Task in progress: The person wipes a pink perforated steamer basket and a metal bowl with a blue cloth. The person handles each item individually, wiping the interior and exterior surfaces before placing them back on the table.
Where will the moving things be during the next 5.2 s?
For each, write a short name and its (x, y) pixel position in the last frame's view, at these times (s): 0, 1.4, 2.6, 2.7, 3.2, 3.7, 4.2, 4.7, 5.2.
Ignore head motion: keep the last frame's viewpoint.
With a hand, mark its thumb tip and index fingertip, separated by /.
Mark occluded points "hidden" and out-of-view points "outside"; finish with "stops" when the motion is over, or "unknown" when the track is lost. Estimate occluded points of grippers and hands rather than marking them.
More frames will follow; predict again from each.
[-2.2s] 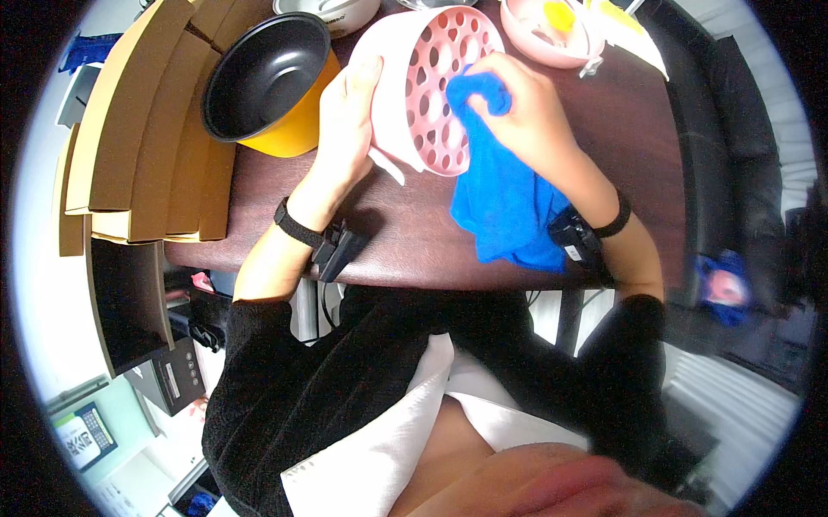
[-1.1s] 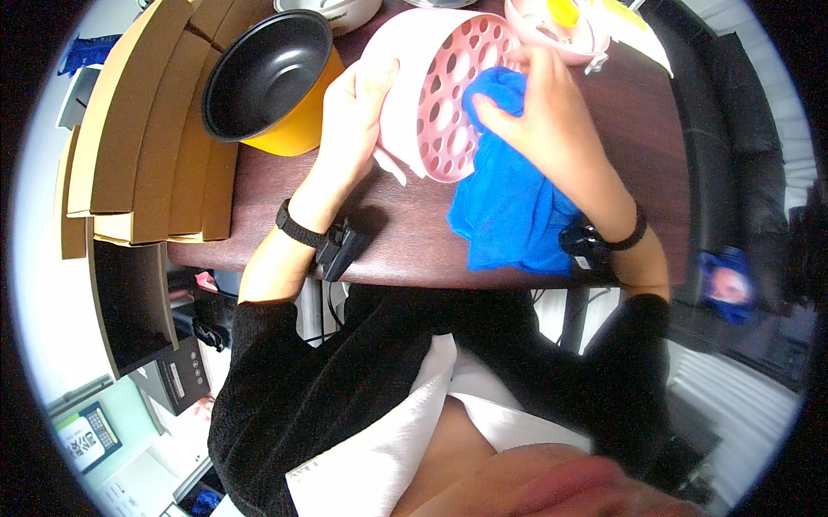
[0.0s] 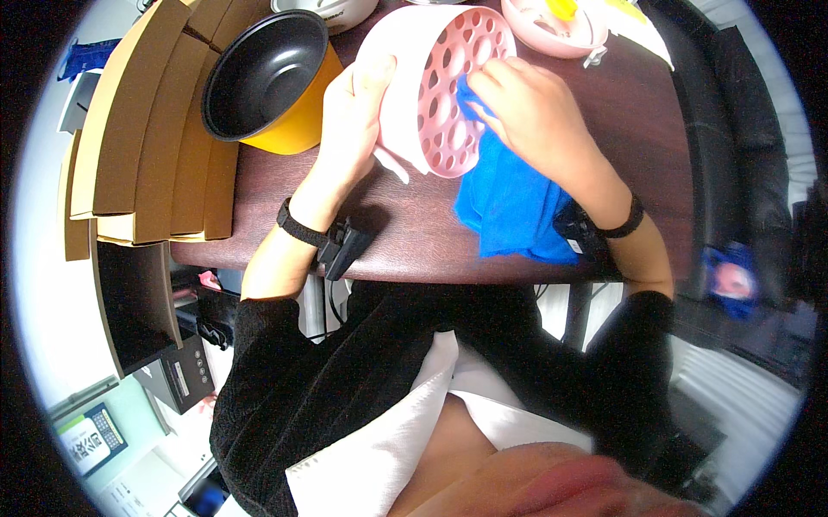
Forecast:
pink perforated steamer basket: (435, 85) (422, 73) (434, 83) (432, 83) (434, 83) stops
blue cloth: (510, 191) (524, 179) (521, 189) (520, 189) (521, 186) (529, 177) (524, 172) (527, 166) (527, 165)
left hand: (387, 59)/(401, 64) (325, 49)/(365, 40) (365, 49)/(395, 47) (357, 51)/(391, 47) (367, 48)/(396, 50) (374, 48)/(398, 57) stops
right hand: (478, 104)/(477, 82) (497, 100)/(502, 70) (488, 112)/(499, 96) (485, 116)/(493, 94) (485, 110)/(504, 107) (501, 86)/(514, 65) (497, 82)/(513, 70) (497, 73)/(510, 79) (493, 72)/(510, 79)

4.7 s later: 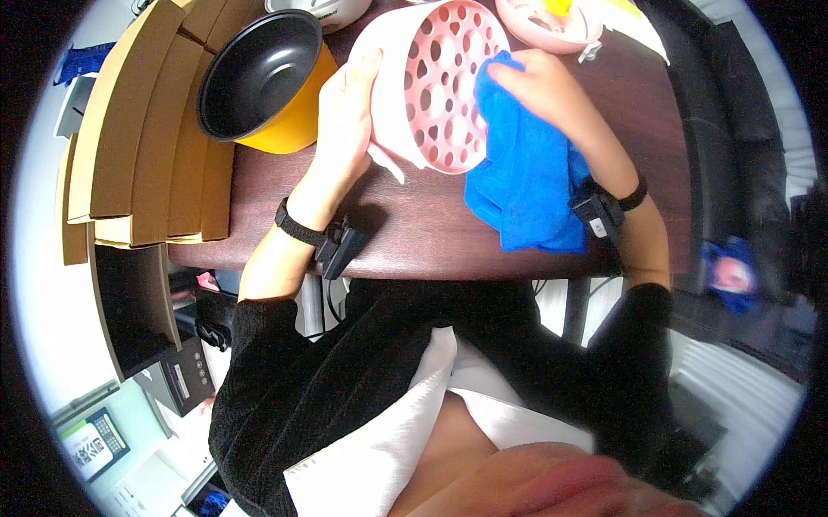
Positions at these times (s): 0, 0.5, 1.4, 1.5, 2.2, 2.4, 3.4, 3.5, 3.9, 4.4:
blue cloth: (523, 162) (522, 161) (524, 178) (515, 188) (511, 198) (510, 199) (507, 211) (508, 213) (502, 206) (505, 213)
left hand: (371, 49)/(392, 56) (371, 48)/(395, 55) (350, 44)/(382, 51) (349, 46)/(380, 51) (353, 53)/(383, 52) (357, 51)/(388, 56) (366, 53)/(393, 63) (365, 50)/(392, 60) (366, 52)/(393, 60) (372, 58)/(395, 66)
right hand: (491, 70)/(504, 76) (487, 69)/(504, 76) (491, 101)/(502, 76) (471, 126)/(480, 99) (449, 121)/(474, 100) (459, 145)/(470, 104) (461, 146)/(450, 121) (459, 146)/(449, 120) (458, 135)/(460, 114) (468, 146)/(462, 119)

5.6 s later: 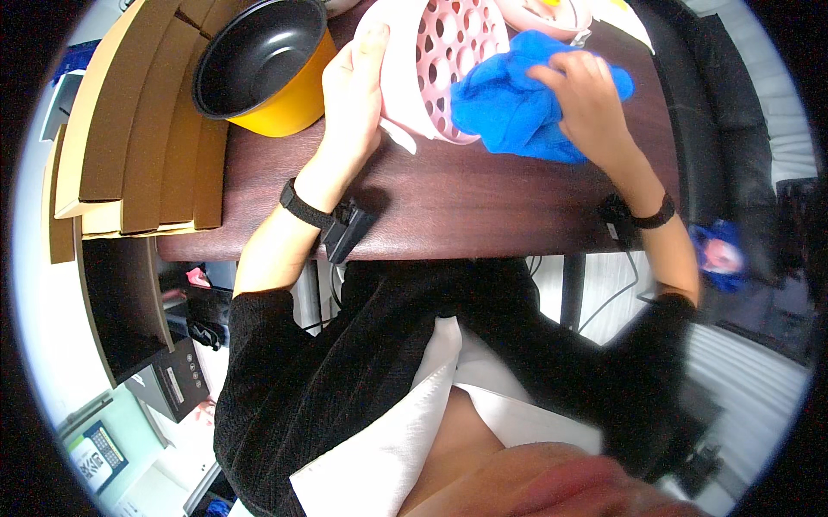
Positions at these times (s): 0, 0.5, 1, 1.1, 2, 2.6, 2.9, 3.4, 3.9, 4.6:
blue cloth: (528, 103) (535, 95) (537, 114) (539, 114) (540, 111) (520, 159) (528, 146) (606, 122) (583, 119) (584, 116)
left hand: (374, 30)/(399, 32) (379, 35)/(402, 40) (379, 34)/(403, 37) (376, 35)/(398, 38) (371, 28)/(397, 30) (383, 39)/(404, 44) (368, 30)/(393, 45) (353, 30)/(381, 31) (338, 29)/(373, 32) (344, 42)/(364, 38)
right hand: (557, 97)/(536, 65) (473, 125)/(484, 77) (465, 106)/(477, 84) (462, 110)/(474, 87) (479, 117)/(467, 105) (474, 92)/(473, 91) (551, 61)/(531, 64) (676, 78)/(680, 76) (575, 78)/(591, 58) (500, 104)/(519, 81)

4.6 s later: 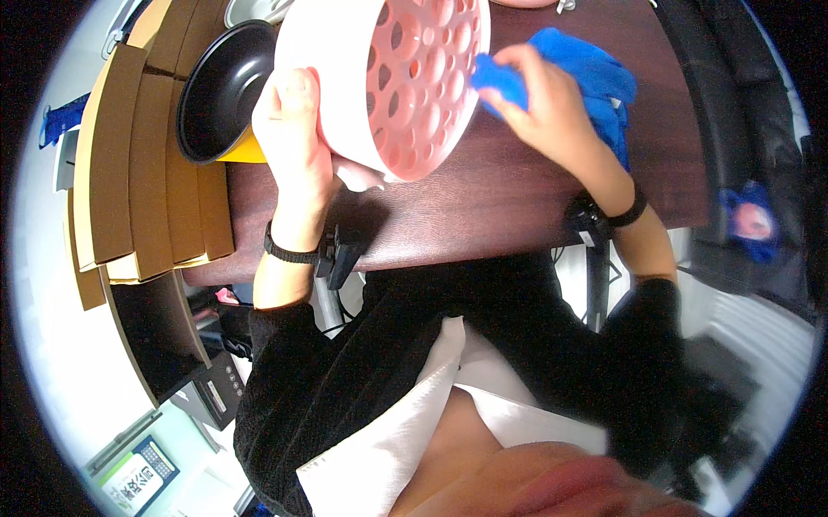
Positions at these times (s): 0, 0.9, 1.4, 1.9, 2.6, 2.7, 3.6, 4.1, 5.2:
pink perforated steamer basket: (387, 78) (408, 80) (435, 87) (432, 76) (428, 72) (423, 71) (404, 54) (367, 47) (420, 82)
blue cloth: (580, 88) (596, 90) (601, 97) (555, 120) (613, 82) (611, 77) (489, 151) (570, 136) (578, 132)
left hand: (281, 74)/(311, 57) (345, 63)/(356, 63) (395, 63)/(402, 68) (353, 48)/(383, 63) (343, 37)/(373, 42) (338, 39)/(367, 42) (323, 47)/(363, 42) (327, 57)/(324, 57) (453, 168)/(436, 134)
right hand: (482, 90)/(499, 61) (495, 68)/(517, 43) (498, 52)/(522, 24) (464, 188)/(448, 166) (511, 40)/(518, 15) (506, 39)/(508, 11) (405, 94)/(405, 70) (630, 43)/(602, 50) (641, 46)/(608, 46)

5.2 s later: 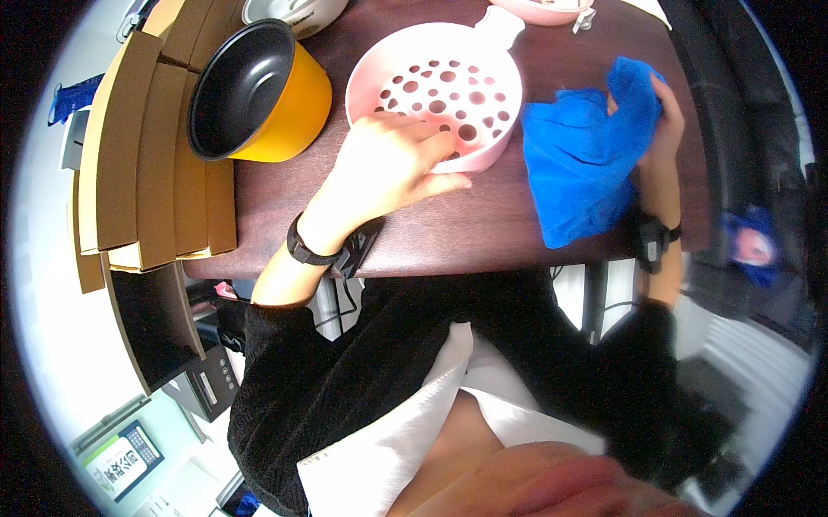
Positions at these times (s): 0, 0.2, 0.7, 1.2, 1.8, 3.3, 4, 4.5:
pink perforated steamer basket: (435, 97) (436, 101) (438, 107) (434, 105) (421, 112) (469, 59) (471, 57) (475, 54)
blue cloth: (586, 155) (586, 155) (585, 149) (613, 133) (572, 151) (588, 135) (576, 145) (573, 144)
left hand: (461, 185)/(446, 150) (466, 190)/(439, 161) (406, 106)/(376, 46) (362, 76)/(361, 32) (472, 35)/outside (463, 79)/outside (470, 78)/outside (498, 65)/outside
right hand: (655, 73)/(622, 71) (650, 74)/(622, 70) (612, 84)/(626, 63) (649, 90)/(680, 79) (532, 90)/(505, 62) (488, 95)/(470, 66) (498, 94)/(493, 54) (493, 95)/(494, 63)

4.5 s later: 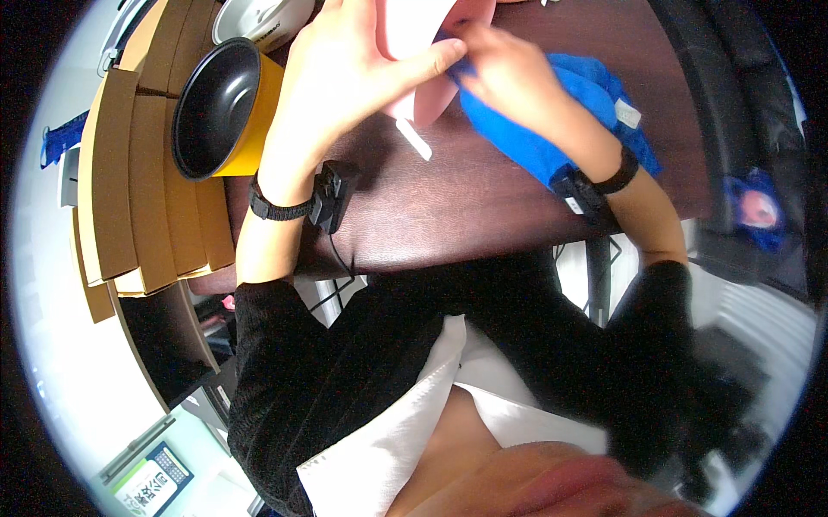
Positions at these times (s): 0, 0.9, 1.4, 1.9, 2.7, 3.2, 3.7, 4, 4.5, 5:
pink perforated steamer basket: (427, 39) (397, 31) (366, 35) (365, 18) (352, 14) (361, 27) (367, 28) (366, 26) (366, 31) (343, 29)
blue cloth: (554, 116) (547, 87) (537, 88) (544, 86) (538, 92) (546, 96) (539, 83) (548, 105) (548, 119) (542, 128)
left hand: (451, 45)/outside (387, 7)/outside outside outside outside outside outside outside outside outside
right hand: (464, 77)/(460, 45) (524, 37)/(501, 30) (501, 41)/(491, 28) (509, 30)/(500, 19) (503, 45)/(493, 22) (512, 32)/(504, 13) (524, 30)/(512, 16) (521, 27)/(511, 16) (501, 41)/(501, 19) (472, 101)/(481, 40)

